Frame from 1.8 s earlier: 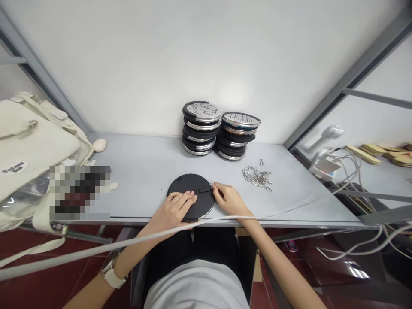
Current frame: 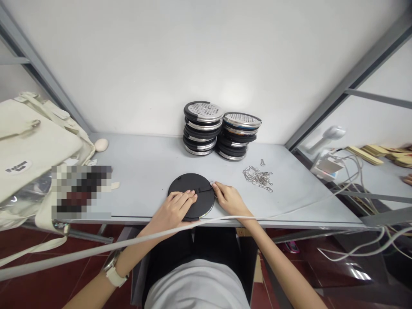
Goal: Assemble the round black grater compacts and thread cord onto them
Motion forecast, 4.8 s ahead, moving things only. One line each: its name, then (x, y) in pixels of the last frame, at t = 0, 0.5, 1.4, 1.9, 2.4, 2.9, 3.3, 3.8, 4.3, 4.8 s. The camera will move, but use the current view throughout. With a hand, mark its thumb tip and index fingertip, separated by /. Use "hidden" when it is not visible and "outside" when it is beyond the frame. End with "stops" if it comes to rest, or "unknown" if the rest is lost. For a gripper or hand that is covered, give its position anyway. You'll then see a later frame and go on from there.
right hand: (214, 185)/(213, 193) (214, 186)/(213, 190) (215, 186)/(215, 196) (215, 186)/(217, 197) (215, 187)/(220, 197) (214, 187)/(218, 196) (213, 188)/(216, 197) (214, 189)/(219, 200) (214, 188)/(215, 195) (213, 188)/(216, 196)

